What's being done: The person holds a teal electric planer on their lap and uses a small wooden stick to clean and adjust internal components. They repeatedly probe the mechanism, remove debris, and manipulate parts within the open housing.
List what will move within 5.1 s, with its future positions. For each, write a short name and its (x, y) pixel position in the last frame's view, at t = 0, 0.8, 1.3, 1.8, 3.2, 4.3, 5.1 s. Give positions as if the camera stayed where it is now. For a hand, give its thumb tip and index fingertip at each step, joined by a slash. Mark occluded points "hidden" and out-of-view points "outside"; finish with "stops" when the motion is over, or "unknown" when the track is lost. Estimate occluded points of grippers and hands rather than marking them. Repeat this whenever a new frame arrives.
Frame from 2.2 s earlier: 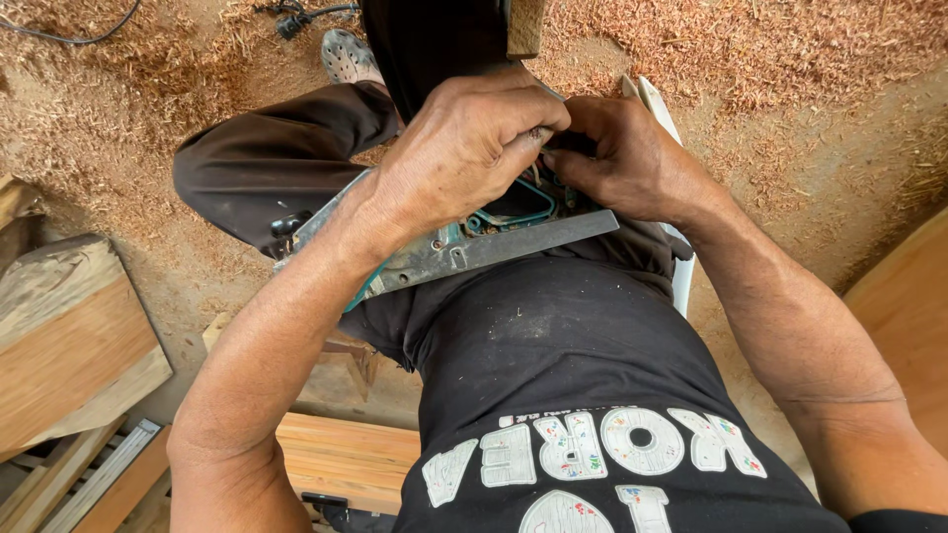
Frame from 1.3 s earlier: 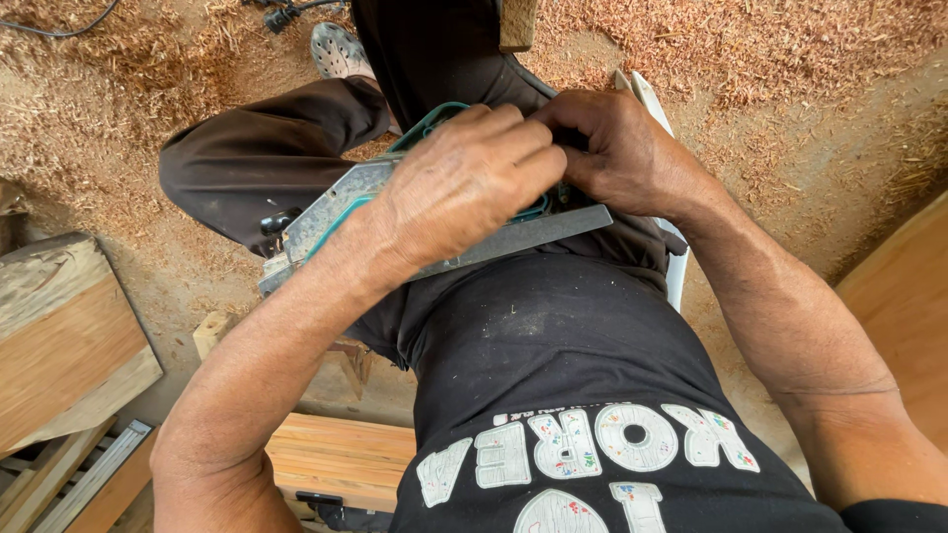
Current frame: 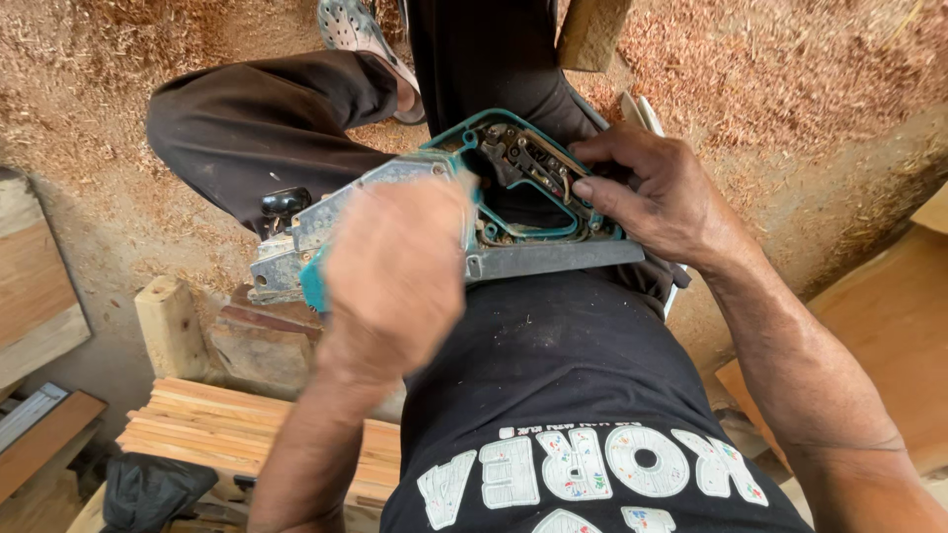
teal electric planer: (462, 215) (441, 268) (464, 276) (466, 277) (440, 277) (425, 260) (419, 251)
small wooden stick: (532, 244) (418, 269) (432, 252) hidden hidden hidden hidden
left hand: (449, 214)/(452, 198) (423, 279)/(410, 284) (430, 265)/(422, 267) (432, 273)/(425, 268) (417, 267)/(403, 257) outside outside
right hand: (581, 189)/(581, 158) (466, 164)/(463, 209) (498, 162)/(481, 231) (495, 166)/(493, 238) (483, 160)/(476, 230) (495, 152)/(484, 210) (488, 146)/(481, 196)

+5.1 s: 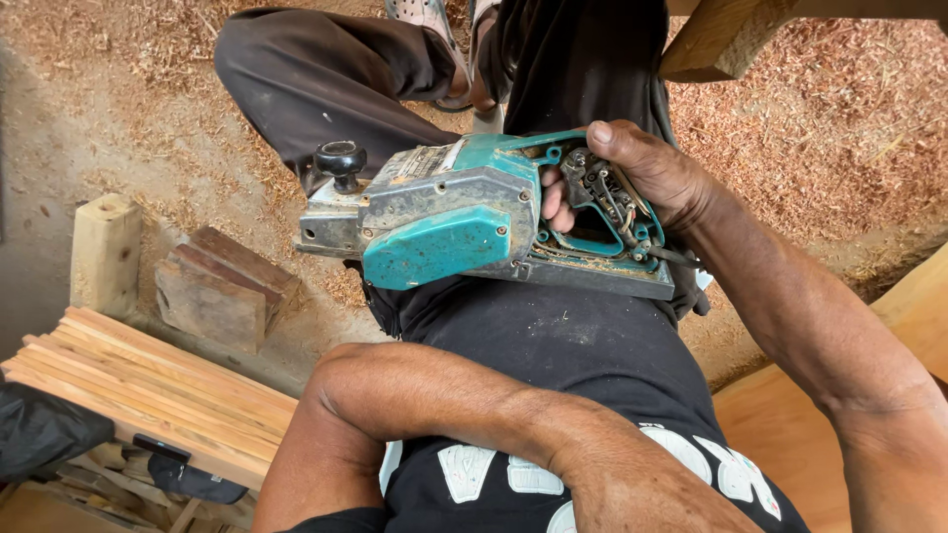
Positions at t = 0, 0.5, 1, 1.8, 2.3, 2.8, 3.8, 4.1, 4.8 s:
teal electric planer: (481, 216) (480, 206) (513, 215) (537, 230) (498, 242) (457, 232) stops
small wooden stick: hidden hidden hidden (645, 298) (656, 263) (627, 215) (605, 212) (602, 210) (611, 216)
left hand: outside (727, 530)/outside (666, 349)/(714, 318) (663, 298)/(670, 280) (650, 259)/(684, 243) (626, 196)/(641, 189) (607, 200)/(621, 190) (605, 197)/(618, 190) (610, 210)/(627, 200)
right hand: (597, 129)/(552, 180) (587, 119)/(555, 181) (604, 114)/(563, 184) (613, 144)/(590, 202) (683, 211)/(622, 197) (653, 252)/(644, 243) (576, 291)/(622, 238) (576, 290)/(622, 236) (585, 289)/(622, 238)

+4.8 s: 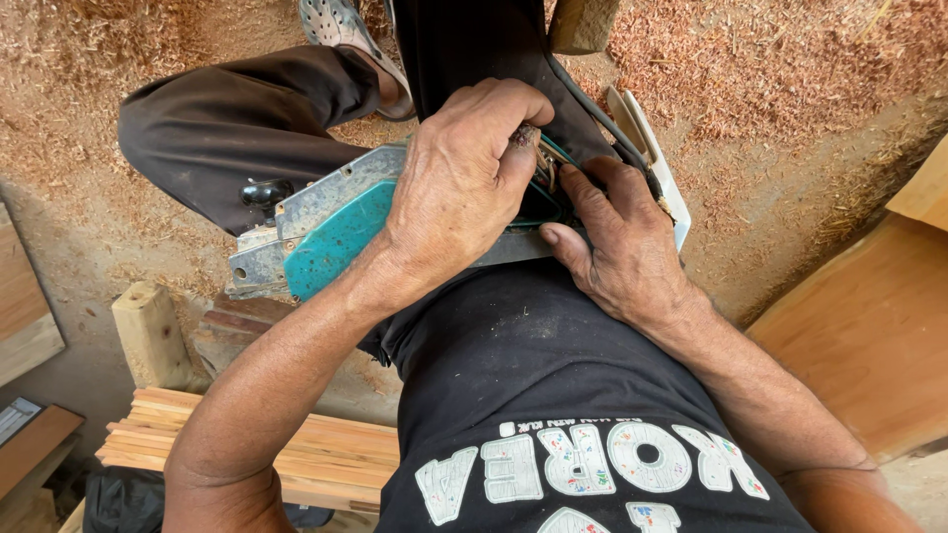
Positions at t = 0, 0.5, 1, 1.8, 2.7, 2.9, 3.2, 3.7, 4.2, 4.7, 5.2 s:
teal electric planer: (385, 210) (404, 202) (406, 202) (500, 219) (464, 205) (463, 201) (464, 203) (467, 205) (400, 197) (429, 191) (499, 179)
small wooden stick: (527, 141) (544, 140) (543, 138) (510, 128) (501, 89) (500, 85) (506, 91) (508, 98) (543, 137) hidden hidden
thin flat wood strip: hidden hidden hidden (544, 143) (528, 126) (525, 120) (527, 124) (530, 129) (545, 132) (562, 136) (580, 139)
left hand: (525, 134)/(538, 118) (550, 138)/(558, 116) (549, 136)/(554, 114) (494, 120)/(506, 95) (483, 62)/(498, 50) (486, 52)/(498, 40) (500, 49)/(512, 40) (501, 54)/(514, 41) (538, 140)/(555, 117) (587, 158)/(621, 130) (610, 219)/(618, 197)
right hand: (544, 234)/(568, 167) (545, 233)/(570, 171) (541, 232)/(567, 164) (574, 161)/(570, 149) (555, 135)/(565, 139) (540, 126)/(562, 126) (542, 122)/(560, 132) (548, 122)/(552, 136) (556, 134)/(512, 106) (549, 130)/(515, 100) (562, 113)/(513, 102)

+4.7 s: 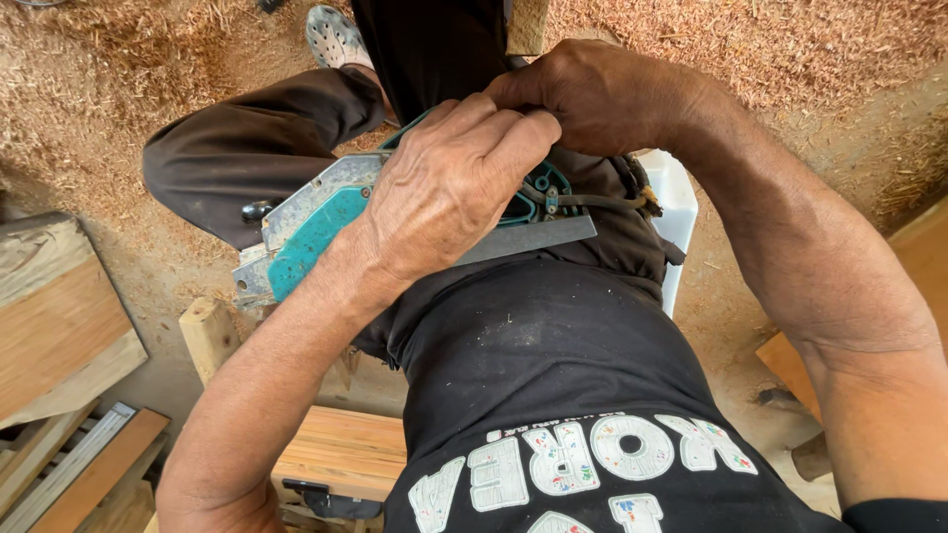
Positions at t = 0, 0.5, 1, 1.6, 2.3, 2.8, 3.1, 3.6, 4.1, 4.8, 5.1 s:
teal electric planer: (363, 207) (426, 190) (390, 182) (378, 193) (378, 188) (390, 183) (399, 178) (480, 222) (475, 222) (428, 196) (420, 202)
small wooden stick: hidden hidden hidden hidden hidden hidden hidden hidden hidden (466, 56) (446, 59)
thin flat wood strip: (509, 137) (524, 139) hidden hidden hidden (504, 119) (514, 119) hidden hidden (493, 97) (486, 95)
left hand: (522, 158)/(546, 127) (568, 217)/(572, 194) (547, 175)/(564, 154) (531, 166)/(542, 145) (534, 172)/(545, 152) (537, 182)/(540, 165) (537, 182)/(540, 171) (530, 157)/(547, 143) (531, 144)/(540, 133) (435, 70)/(449, 49) (436, 89)/(450, 70)
right hand: (494, 133)/(458, 107) (498, 115)/(449, 110) (546, 116)/(516, 85) (559, 151)/(550, 137) (558, 146)/(551, 130) (561, 146)/(552, 132) (560, 147)/(548, 130) (559, 147)/(546, 128) (555, 145)/(544, 124) (538, 113)/(518, 82) (500, 101)/(494, 76)

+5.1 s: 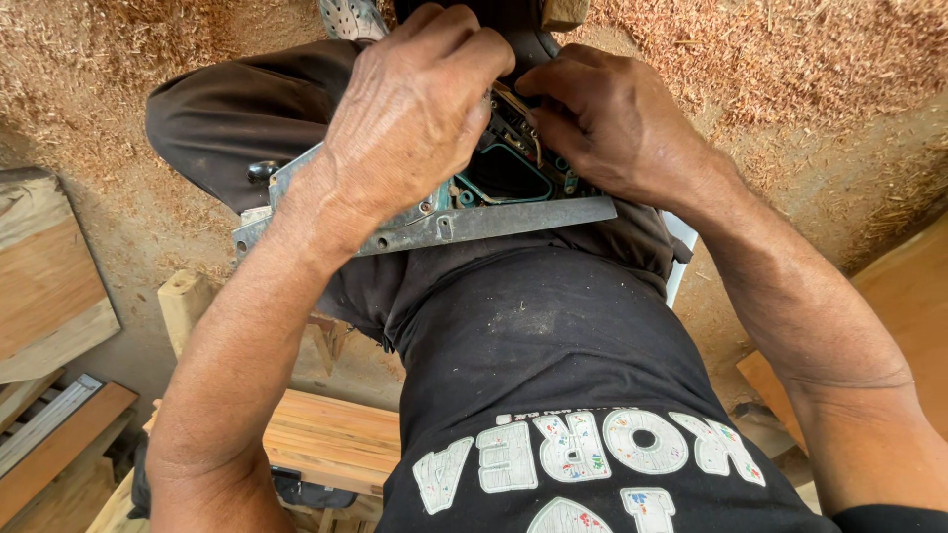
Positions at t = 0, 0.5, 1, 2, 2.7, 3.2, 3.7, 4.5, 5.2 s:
teal electric planer: (444, 203) (433, 202) (412, 221) (339, 257) (432, 256) (426, 252) (452, 253) (448, 256) (452, 264)
small wooden stick: (482, 65) (450, 67) (417, 115) (446, 222) (489, 169) (445, 167) (444, 185) (443, 183) (449, 198)
thin flat wood strip: (514, 102) (487, 91) (482, 111) (542, 196) (563, 172) (594, 159) hidden hidden hidden
left hand: (468, 92)/(485, 76) (428, 72)/(438, 40) (387, 101)/(398, 86) (428, 226)/(431, 212) (459, 150)/(481, 154) (421, 156)/(447, 157) (416, 178)/(444, 174) (418, 169)/(440, 173) (421, 189)/(446, 190)
right hand: (528, 110)/(523, 84) (485, 90)/(507, 87) (506, 117)/(511, 118) (549, 204)/(560, 207) (564, 176)/(576, 182) (604, 157)/(612, 113) (546, 166)/(546, 150) (513, 181)/(526, 168) (519, 187)/(526, 183)

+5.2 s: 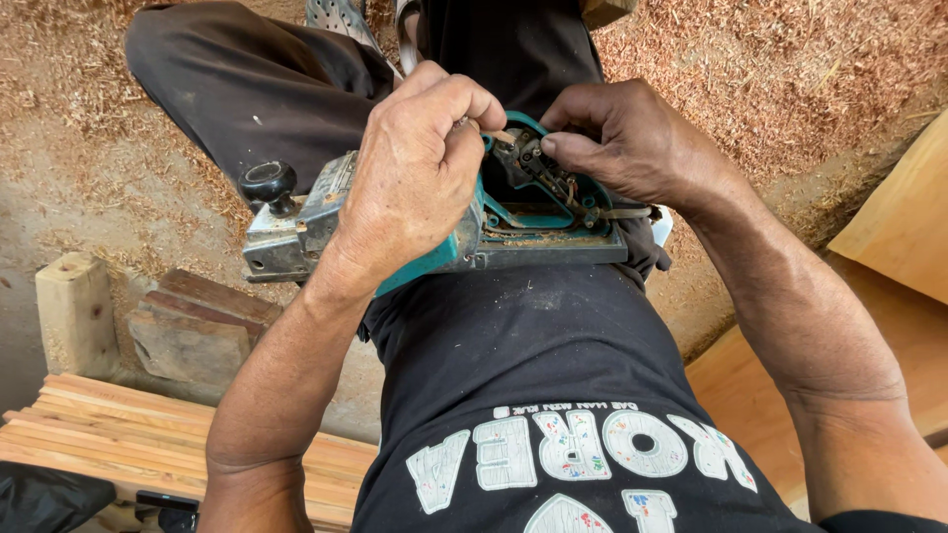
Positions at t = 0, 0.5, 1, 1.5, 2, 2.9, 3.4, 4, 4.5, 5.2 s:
teal electric planer: (471, 216) (470, 208) (480, 189) (499, 172) (507, 154) (511, 157) (492, 185) (490, 200) (491, 205) (481, 196)
small wooden stick: (493, 133) (497, 118) (506, 97) (535, 81) (547, 55) (559, 53) (555, 60) (563, 113) (565, 120) (564, 91)
thin flat wood strip: hidden hidden (642, 72) (666, 127) (678, 119) hidden hidden hidden hidden hidden
left hand: (465, 120)/(491, 124) (464, 98)/(494, 103) (468, 79)/(500, 81) (502, 62)/(534, 64) (521, 29)/(547, 34) (529, 35)/(561, 33) (526, 41)/(558, 39) (545, 85)/(560, 104) (546, 93)/(564, 109) (542, 68)/(568, 75)
right hand: (545, 147)/(548, 147) (554, 135)/(554, 125) (636, 83)/(609, 57) (667, 121)/(646, 101) (677, 114)/(662, 92) (535, 169)/(628, 124) (541, 156)/(621, 132) (539, 165)/(612, 141) (538, 171)/(610, 146) (552, 183)/(614, 149)

